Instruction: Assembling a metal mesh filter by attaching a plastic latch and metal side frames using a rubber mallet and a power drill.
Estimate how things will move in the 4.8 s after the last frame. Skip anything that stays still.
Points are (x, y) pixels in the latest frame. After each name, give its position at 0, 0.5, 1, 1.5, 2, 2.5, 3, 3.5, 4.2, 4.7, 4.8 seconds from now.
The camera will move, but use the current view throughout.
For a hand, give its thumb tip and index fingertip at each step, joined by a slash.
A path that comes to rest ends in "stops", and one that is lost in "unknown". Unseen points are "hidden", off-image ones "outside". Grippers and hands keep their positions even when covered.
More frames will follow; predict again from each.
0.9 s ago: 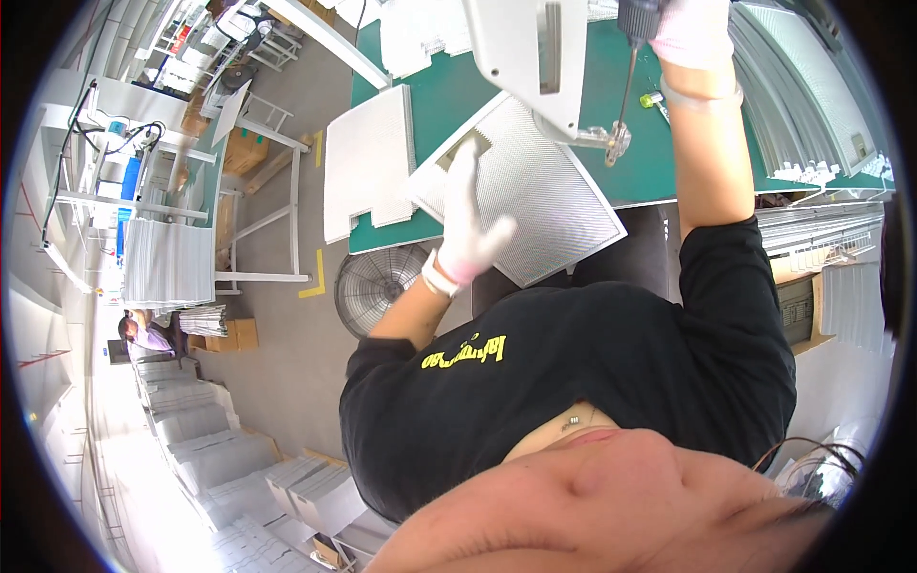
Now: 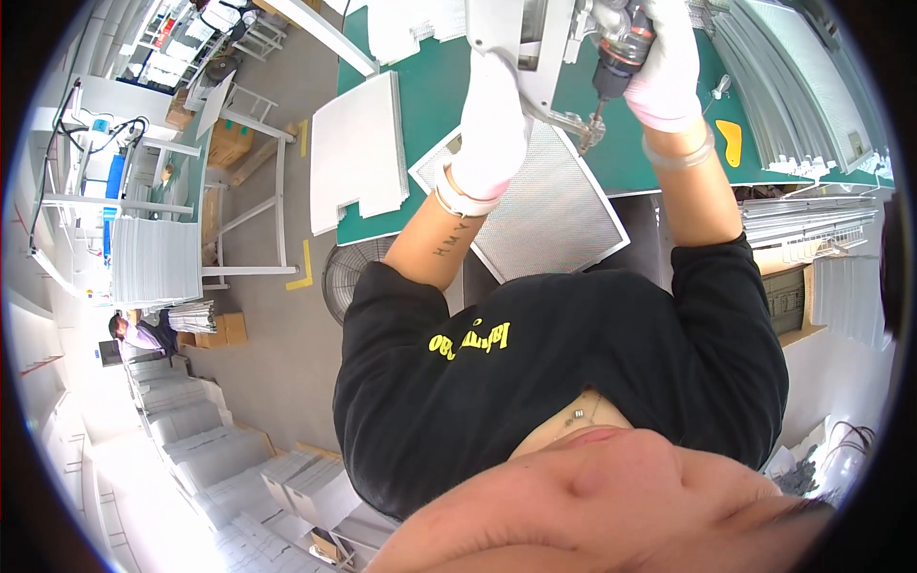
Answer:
metal mesh filter with silver frame: (527, 198) (527, 198) (527, 198) (527, 198) (527, 198) (527, 198) (527, 198) (579, 205) (593, 216) (588, 224) (590, 229)
power drill with white screw-feeder attachment: (623, 46) (688, 32) (665, 38) (666, 35) (701, 38) (683, 50) (725, 42) (695, 35) (667, 53) (662, 60) (678, 52)
left hand: (526, 84)/(526, 38) (544, 74)/(555, 23) (534, 56)/(563, 12) (544, 61)/(576, 25) (576, 85)/(599, 50) (560, 40)/(599, 11) (530, 77)/(529, 42) (567, 171)/(552, 166) (578, 208)/(573, 183) (581, 221)/(576, 195) (579, 229)/(576, 203)
right hand: outside outside outside outside outside (758, 2)/outside unknown

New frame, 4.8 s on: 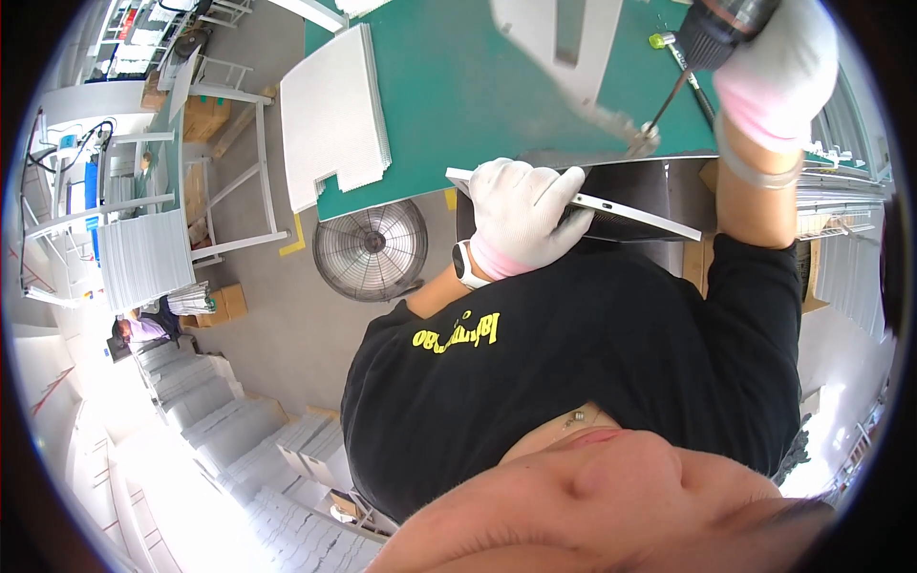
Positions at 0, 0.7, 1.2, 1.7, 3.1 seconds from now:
metal mesh filter with silver frame: (595, 213) (585, 198) (605, 191) (600, 212) (592, 201)
power drill with white screw-feeder attachment: (725, 17) hidden hidden hidden (643, 49)
left hand: (581, 206)/(577, 178) (566, 190)/(566, 165) (588, 191)/(589, 162) (582, 202)/(576, 182) (586, 195)/(585, 168)

